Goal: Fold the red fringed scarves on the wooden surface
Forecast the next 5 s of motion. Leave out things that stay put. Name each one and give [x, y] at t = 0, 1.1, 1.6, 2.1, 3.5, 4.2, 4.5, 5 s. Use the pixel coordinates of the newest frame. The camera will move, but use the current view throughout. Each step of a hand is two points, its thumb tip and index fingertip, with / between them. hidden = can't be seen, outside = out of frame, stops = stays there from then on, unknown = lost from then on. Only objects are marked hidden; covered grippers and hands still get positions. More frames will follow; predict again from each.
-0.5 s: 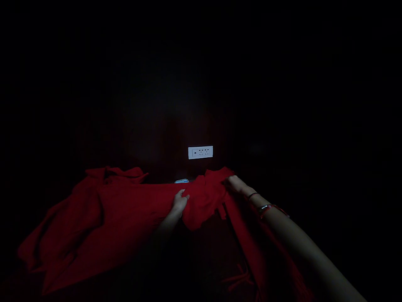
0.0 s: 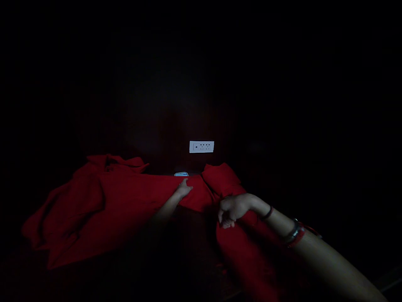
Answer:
left hand: [192, 187]/[188, 182] [178, 228]/[187, 222] [168, 219]/[171, 217] [143, 202]/[146, 203] [147, 213]/[154, 207] [152, 217]/[161, 211] [176, 204]/[179, 197] [189, 201]/[195, 198]
right hand: [227, 217]/[225, 221] [227, 176]/[226, 178] [214, 180]/[214, 179] [188, 194]/[187, 195] [178, 201]/[178, 193] [171, 211]/[173, 200] [206, 186]/[206, 182] [229, 179]/[227, 176]

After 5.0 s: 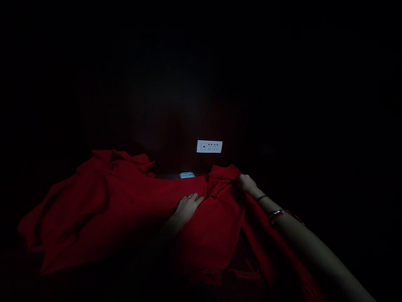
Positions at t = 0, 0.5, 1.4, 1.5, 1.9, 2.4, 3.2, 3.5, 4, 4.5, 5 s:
red fringed scarf: [165, 195] [165, 196] [168, 193] [168, 195] [169, 194] [166, 196] [165, 197] [161, 198] [153, 198] [150, 202] [141, 204]
left hand: [197, 204]/[203, 200] [206, 207]/[210, 201] [238, 197]/[238, 185] [238, 200]/[237, 186] [238, 215]/[233, 197] [170, 251]/[180, 235] [145, 206]/[146, 193] [90, 202]/[79, 186] [63, 190]/[56, 181] [65, 220]/[64, 205] [46, 230]/[55, 224]
right hand: [239, 182]/[237, 179] [241, 182]/[241, 174] [240, 161]/[237, 159] [240, 162]/[238, 161] [246, 173]/[244, 169] [221, 250]/[209, 236] [204, 231]/[197, 220] [190, 203]/[186, 202] [156, 210]/[158, 203] [142, 203]/[139, 202] [130, 204]/[128, 208]

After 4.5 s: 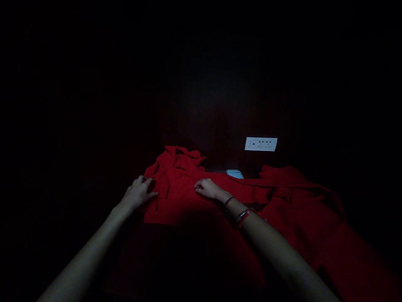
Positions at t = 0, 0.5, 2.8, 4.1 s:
red fringed scarf: [202, 190] [197, 191] [196, 189] [194, 184]
left hand: [154, 191]/[152, 181] [146, 195]/[150, 193] [155, 169]/[158, 166] [148, 158]/[150, 154]
right hand: [197, 190]/[194, 189] [189, 189]/[187, 192] [209, 181]/[205, 171] [231, 164]/[227, 163]

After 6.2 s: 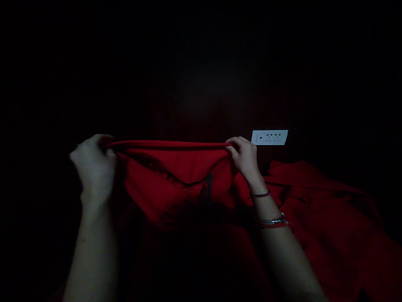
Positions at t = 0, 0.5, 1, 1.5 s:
red fringed scarf: [192, 185] [194, 194] [199, 189] [198, 189]
left hand: [110, 150]/[113, 138] [154, 181]/[151, 166] [174, 163]/[176, 165] [178, 175]/[182, 170]
right hand: [229, 146]/[224, 146] [208, 164]/[206, 166] [217, 174]/[211, 170] [214, 169]/[211, 167]

